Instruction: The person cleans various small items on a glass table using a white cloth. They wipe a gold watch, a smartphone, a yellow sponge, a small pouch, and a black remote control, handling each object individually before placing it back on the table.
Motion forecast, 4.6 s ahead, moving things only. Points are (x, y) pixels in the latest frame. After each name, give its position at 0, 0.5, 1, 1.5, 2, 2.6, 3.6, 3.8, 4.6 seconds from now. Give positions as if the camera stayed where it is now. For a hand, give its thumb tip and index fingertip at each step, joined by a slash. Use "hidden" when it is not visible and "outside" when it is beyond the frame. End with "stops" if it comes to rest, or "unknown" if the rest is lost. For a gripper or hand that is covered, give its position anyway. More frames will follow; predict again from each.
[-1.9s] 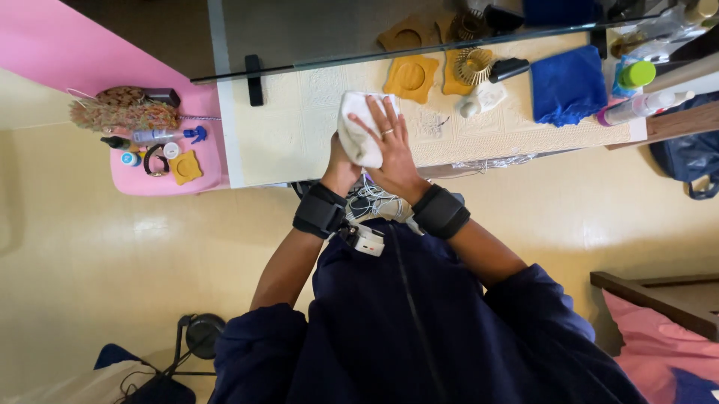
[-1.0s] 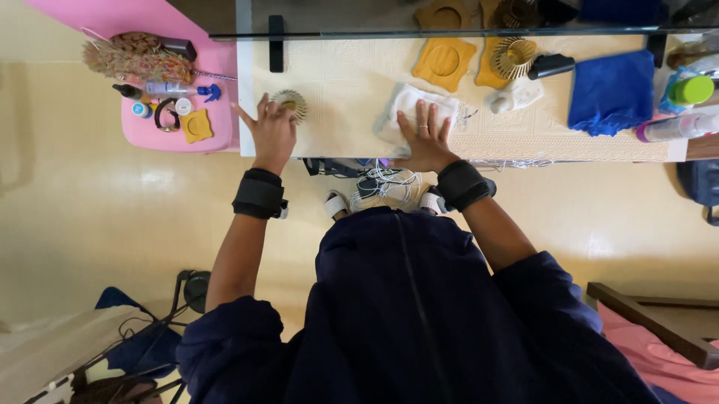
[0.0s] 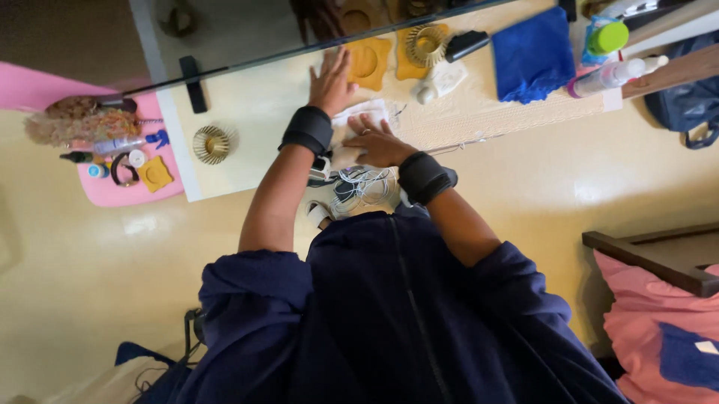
white cloth: (365, 119) (375, 119) (355, 107) (358, 112) (379, 108) (375, 119) (357, 122) (371, 137) (378, 180)
yellow square coaster: (366, 63) (354, 86) (333, 93) (348, 91) (348, 125) (342, 119) (347, 99) (350, 113) (347, 115)
left hand: (355, 85)/(348, 49) (342, 115)/(336, 93) (359, 131)/(317, 104) (365, 138)/(327, 101) (355, 153)/(329, 105) (352, 152)/(325, 109) (338, 128)/(324, 98) (353, 146)/(325, 100) (347, 144)/(313, 103)
right hand: (359, 165)/(342, 141) (381, 146)/(371, 117) (355, 129)/(349, 90) (358, 131)/(344, 107) (372, 116)/(360, 110) (359, 133)/(356, 113) (355, 145)/(338, 119) (377, 135)/(366, 122) (360, 166)/(363, 144)

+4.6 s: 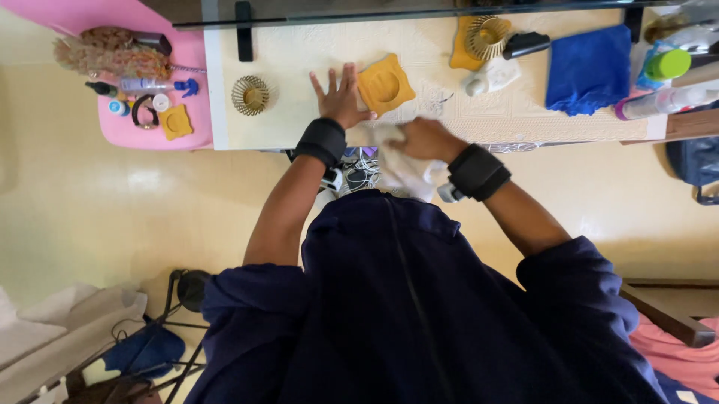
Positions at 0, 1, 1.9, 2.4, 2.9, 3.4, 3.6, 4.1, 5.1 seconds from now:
white cloth: (402, 159) (409, 104) (378, 91) (382, 75) (385, 74) (380, 77) (380, 77) (382, 82) (370, 82)
gold wire candle holder: (250, 95) (250, 95) (250, 95) (250, 95) (250, 95) (249, 82) (263, 76) (269, 97) (247, 77)
yellow square coaster: (384, 85) (382, 77) (353, 122) (313, 104) (296, 104) (296, 104) (296, 104) (296, 104) (277, 109)
left hand: (376, 117)/(351, 65) (381, 105)/(373, 77) (338, 102)/(363, 110) (306, 121)/(302, 116) (288, 125)/(297, 99) (279, 90)/(231, 66) (290, 85)/(246, 69) (299, 101)/(249, 89) (307, 128)/(256, 103)
right hand: (388, 139)/(395, 118) (408, 100)/(422, 104) (347, 117)/(355, 77) (361, 97)/(366, 61) (362, 100)/(366, 61) (355, 104)/(359, 64) (354, 106)/(358, 63) (356, 108)/(360, 65) (347, 112)/(350, 68)

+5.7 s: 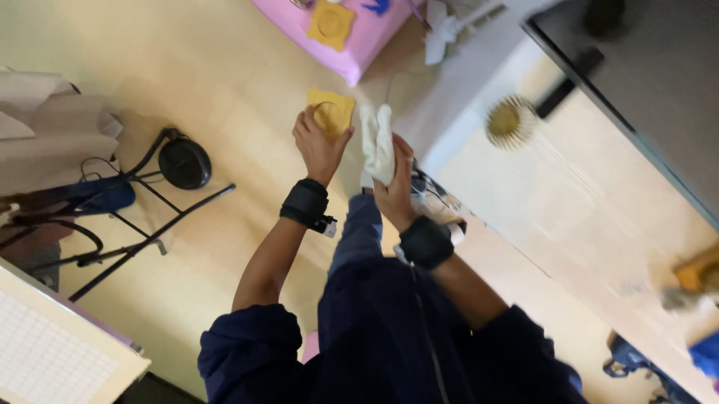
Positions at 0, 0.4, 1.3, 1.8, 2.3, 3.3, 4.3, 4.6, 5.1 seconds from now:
white cloth: (377, 143) (384, 133) (646, 274) outside outside (685, 366) (604, 331) (675, 328) (658, 297)
gold wire candle holder: (690, 284) (690, 284) (690, 284) (690, 284) (686, 288) (589, 273) (613, 298) (572, 252) (599, 293)
yellow square coaster: (330, 112) (346, 2) (397, 69) stops
left hand: (351, 125)/(308, 102) (362, 34)/outside (449, 151)/(460, 151) (640, 314)/(656, 315) (707, 313)/(710, 295) (635, 272)/(614, 286) (700, 308)/(699, 303) (622, 242)/(622, 242) (635, 303)/(613, 302)
right hand: (377, 167)/(391, 135) (382, 156)/(399, 126) (602, 276)/(666, 282) outside outside (665, 381)/(692, 336) (611, 337)/(636, 312) (646, 345)/(689, 330) (656, 294)/(666, 291)

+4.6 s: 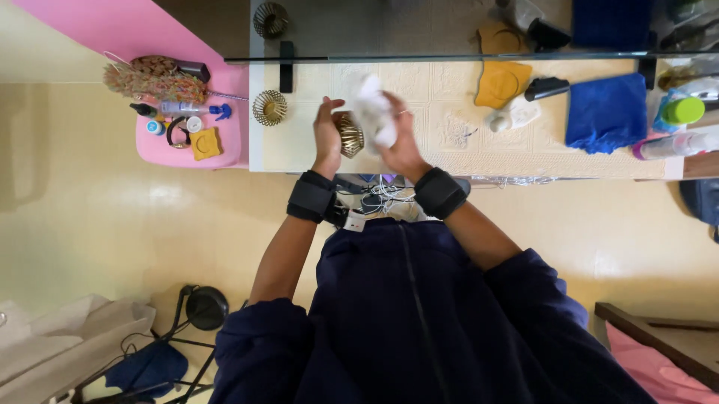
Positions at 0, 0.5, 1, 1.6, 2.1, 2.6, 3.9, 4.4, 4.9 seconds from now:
white cloth: (372, 110) (406, 105) (422, 102) (550, 95) (528, 109) (535, 108) (395, 128) (387, 138) (392, 108)
gold wire candle holder: (349, 134) (374, 136) (286, 123) (273, 134) stops
yellow square coaster: (502, 84) (502, 84) (502, 84) (502, 84) (502, 84) (413, 118) (360, 124) (368, 119) (370, 130)
left hand: (325, 103)/(340, 102) (358, 121)/(377, 132) (293, 138)/(286, 124) (360, 99)/(346, 83) (459, 110)/(477, 91) (399, 138)/(397, 121) (370, 133)/(375, 109) (367, 135)/(366, 108) (378, 154)/(357, 102)
right hand: (375, 133)/(385, 104) (399, 105)/(407, 98) (414, 114)/(432, 94) (528, 116)/(564, 90) (519, 130)/(535, 106) (521, 129)/(540, 104) (384, 142)/(373, 127) (381, 151)/(387, 137) (382, 124)/(389, 90)

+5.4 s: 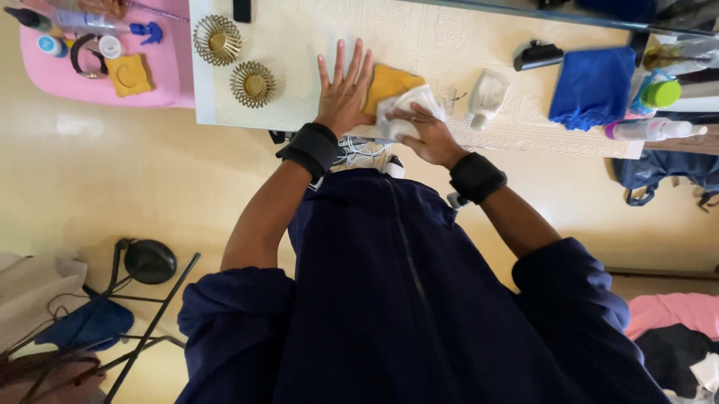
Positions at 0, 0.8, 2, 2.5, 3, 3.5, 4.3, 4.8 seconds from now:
white cloth: (407, 112) (395, 79) (395, 56) (381, 55) (380, 60) (390, 61) (412, 62) (585, 104)
gold wire candle holder: (253, 84) (253, 84) (253, 84) (253, 84) (215, 47) (244, 6) (216, 69) (243, 87)
yellow square coaster: (391, 88) (359, 62) (315, 70) (239, 12) (239, 12) (256, 8) (239, 67) (300, 100)
left hand: (364, 101)/(365, 46) (347, 43)/(384, 40) (327, 97)/(315, 49) (236, 51)/(230, 18) (240, 51)/(197, 28) (295, 19)/outside (267, 71)/(183, 58) (484, 143)/(483, 99)
right hand: (398, 138)/(389, 122) (402, 113)/(414, 57) (377, 82)/(406, 39) (361, 114)/(374, 59) (358, 118)/(375, 62) (364, 121)/(383, 63) (385, 112)/(403, 71) (558, 139)/(593, 122)

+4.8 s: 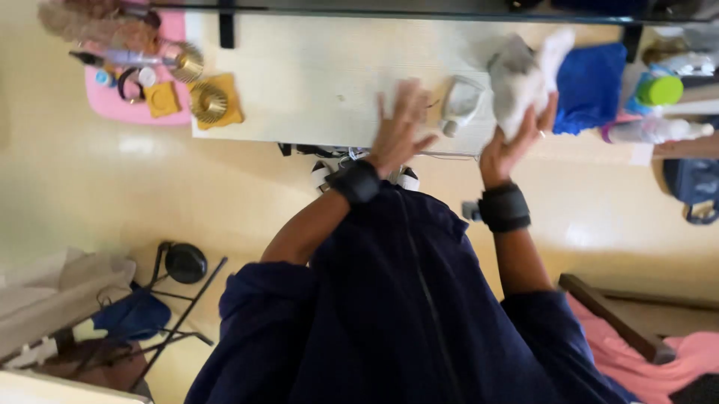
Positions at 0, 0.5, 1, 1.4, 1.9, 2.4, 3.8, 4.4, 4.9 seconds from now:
white cloth: (526, 79) (498, 96) (433, 77) (390, 49) (418, 45) (438, 58) (392, 80) (445, 75) (452, 76)
white squeeze tube: (462, 104) (416, 88) (377, 63) (369, 88) (380, 80) (392, 96) (239, 67) (231, 56) (224, 48)
left hand: (435, 133)/(422, 89) (424, 124)/(418, 94) (342, 64)/(367, 63) (346, 95)/(355, 76) (350, 82)/(371, 63) (380, 76)/(397, 103) (235, 76)/(236, 66) (241, 34)/(244, 11) (414, 41)/(418, 39)
right hand: (506, 119)/(537, 97) (462, 119)/(487, 108) (429, 97)/(444, 76) (381, 52)/(388, 44) (412, 34)/(422, 30) (461, 59)/(466, 33) (389, 77)/(401, 71) (430, 85)/(454, 68) (421, 86)/(453, 59)

